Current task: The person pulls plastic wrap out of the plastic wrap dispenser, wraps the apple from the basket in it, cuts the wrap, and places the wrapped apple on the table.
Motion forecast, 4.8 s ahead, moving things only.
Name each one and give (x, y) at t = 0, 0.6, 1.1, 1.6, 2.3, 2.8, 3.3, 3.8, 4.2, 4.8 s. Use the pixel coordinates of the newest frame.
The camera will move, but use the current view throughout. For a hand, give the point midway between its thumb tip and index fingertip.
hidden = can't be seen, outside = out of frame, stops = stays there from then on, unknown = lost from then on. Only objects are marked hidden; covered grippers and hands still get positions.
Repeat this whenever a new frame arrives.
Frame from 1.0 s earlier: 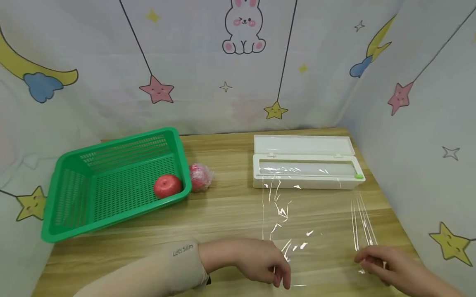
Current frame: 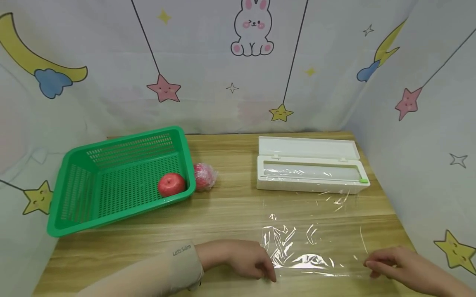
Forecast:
red apple: (171, 185) (171, 185) (171, 185) (171, 185) (171, 185) (171, 185) (171, 185) (171, 185) (172, 184) (157, 167)
left hand: (263, 275) (261, 270) (266, 262) (260, 247) (212, 187) (170, 170) (163, 177) (165, 183) (167, 183) (154, 164)
right hand: (359, 263) (351, 260) (339, 251) (338, 241) (299, 198) (272, 188) (263, 195) (264, 199) (263, 201) (257, 194)

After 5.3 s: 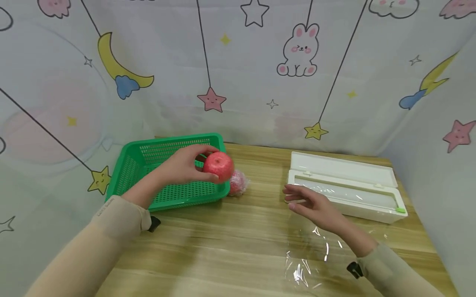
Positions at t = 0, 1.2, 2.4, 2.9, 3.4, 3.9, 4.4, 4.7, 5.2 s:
red apple: (219, 167) (296, 212) (347, 242) (345, 244) stops
left hand: (215, 166) (292, 209) (342, 238) (341, 241) (340, 243) (337, 241) (311, 257) (295, 270) (288, 279)
right hand: (282, 195) (297, 210) (346, 238) (345, 241) (344, 243) (347, 243) (361, 254) (369, 279) outside

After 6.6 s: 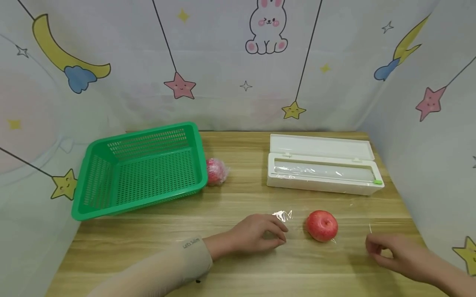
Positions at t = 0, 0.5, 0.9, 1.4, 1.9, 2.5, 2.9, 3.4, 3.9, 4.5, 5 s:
sheet of clear plastic wrap: (323, 228) (322, 220) (321, 220) (322, 220) (322, 219) (322, 219) stops
left hand: (278, 240) (279, 221) (277, 215) (300, 214) (302, 217) (299, 218) (298, 218) (297, 216) (297, 209) (308, 231) (309, 228)
right hand: (363, 253) (359, 231) (354, 221) (352, 219) (351, 219) (350, 222) (348, 209) (316, 224) (318, 225) stops

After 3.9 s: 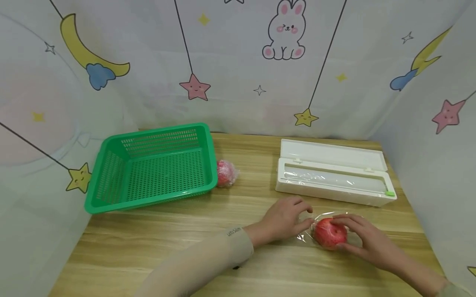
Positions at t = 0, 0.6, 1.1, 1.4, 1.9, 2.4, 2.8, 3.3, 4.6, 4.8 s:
red apple: (330, 233) (332, 234) (332, 232) (331, 232) (331, 227) (331, 223) (332, 220) (333, 212) (337, 207) (337, 205)
sheet of clear plastic wrap: (329, 224) (332, 224) (332, 224) (332, 221) (331, 217) (332, 215) (334, 213) (335, 207) (337, 202) (337, 200)
left hand: (306, 216) (317, 239) (317, 235) (322, 234) (321, 226) (322, 220) (324, 217) (327, 210) (325, 206) (326, 205)
right hand: (327, 233) (331, 231) (329, 230) (329, 228) (329, 218) (338, 215) (332, 221) (333, 214) (337, 205) (338, 206)

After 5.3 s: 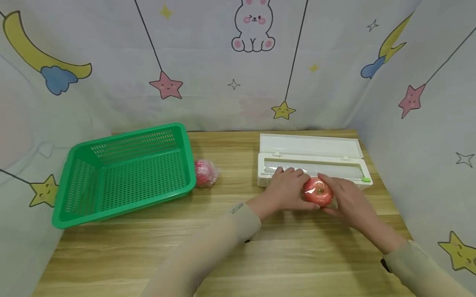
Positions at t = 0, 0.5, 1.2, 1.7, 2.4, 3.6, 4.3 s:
red apple: (318, 192) (321, 182) (329, 160) (335, 145) (348, 136) (371, 116) (381, 102)
sheet of clear plastic wrap: (318, 188) (321, 181) (326, 163) (330, 152) (338, 146) (354, 133) (361, 123)
left hand: (308, 193) (309, 182) (314, 165) (319, 152) (325, 141) (344, 124) (351, 111)
right hand: (312, 191) (315, 182) (321, 161) (329, 145) (341, 136) (364, 115) (374, 103)

